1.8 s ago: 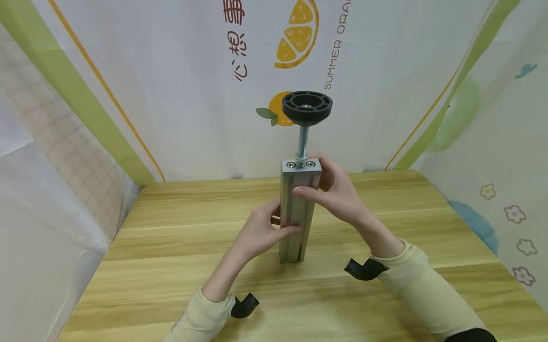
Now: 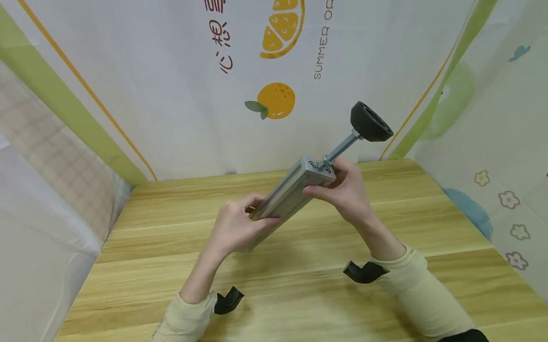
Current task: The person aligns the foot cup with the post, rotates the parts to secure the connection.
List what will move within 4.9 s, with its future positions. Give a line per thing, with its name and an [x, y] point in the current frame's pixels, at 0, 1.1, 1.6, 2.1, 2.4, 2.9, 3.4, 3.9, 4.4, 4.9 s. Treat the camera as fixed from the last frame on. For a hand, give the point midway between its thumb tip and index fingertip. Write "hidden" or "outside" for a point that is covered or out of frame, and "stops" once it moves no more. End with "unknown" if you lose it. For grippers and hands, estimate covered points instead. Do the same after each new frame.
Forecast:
silver aluminum profile post: [283, 203] [273, 207] [272, 210] [273, 211] [272, 212] [269, 213] stops
black foot cup with threaded stem: [363, 127] [367, 165] [365, 169] [364, 173] stops
left hand: [272, 215] [262, 218] [262, 221] [262, 221] [262, 221] [264, 220] [278, 210] [286, 208] [291, 206] [288, 200]
right hand: [302, 180] [304, 196] [305, 199] stops

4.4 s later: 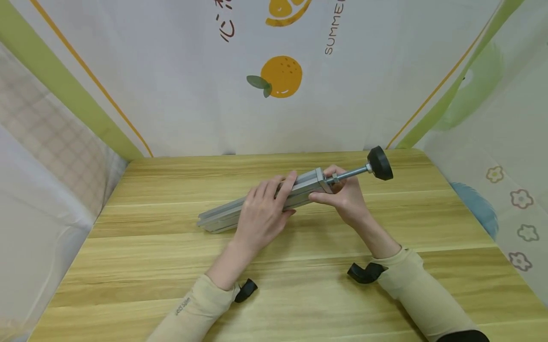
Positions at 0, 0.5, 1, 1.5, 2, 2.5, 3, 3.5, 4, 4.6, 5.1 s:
black foot cup with threaded stem: [372, 166] [372, 167] [373, 163] [369, 164] [370, 172] [369, 180] [369, 182] [370, 184] [370, 185] [370, 186] [366, 181]
left hand: [291, 194] [288, 188] [291, 188] [290, 188] [293, 194] [295, 199] [296, 201] [297, 201] [298, 203] [299, 202] [294, 199]
right hand: [310, 189] [311, 188] [311, 186] [309, 186] [311, 190] [314, 194] [315, 194] [317, 195] [318, 196] [318, 195] [329, 184]

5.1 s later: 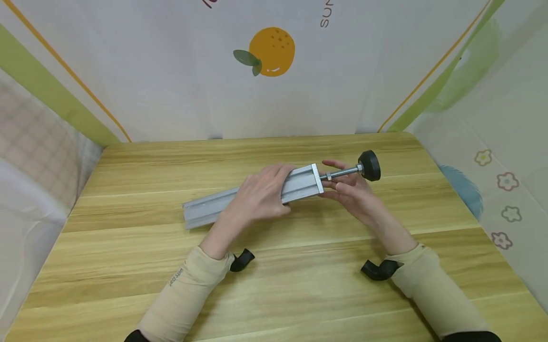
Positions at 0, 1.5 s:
silver aluminum profile post: [254, 197] [243, 202]
black foot cup with threaded stem: [361, 168] [346, 185]
left hand: [287, 188] [279, 196]
right hand: [324, 172] [352, 184]

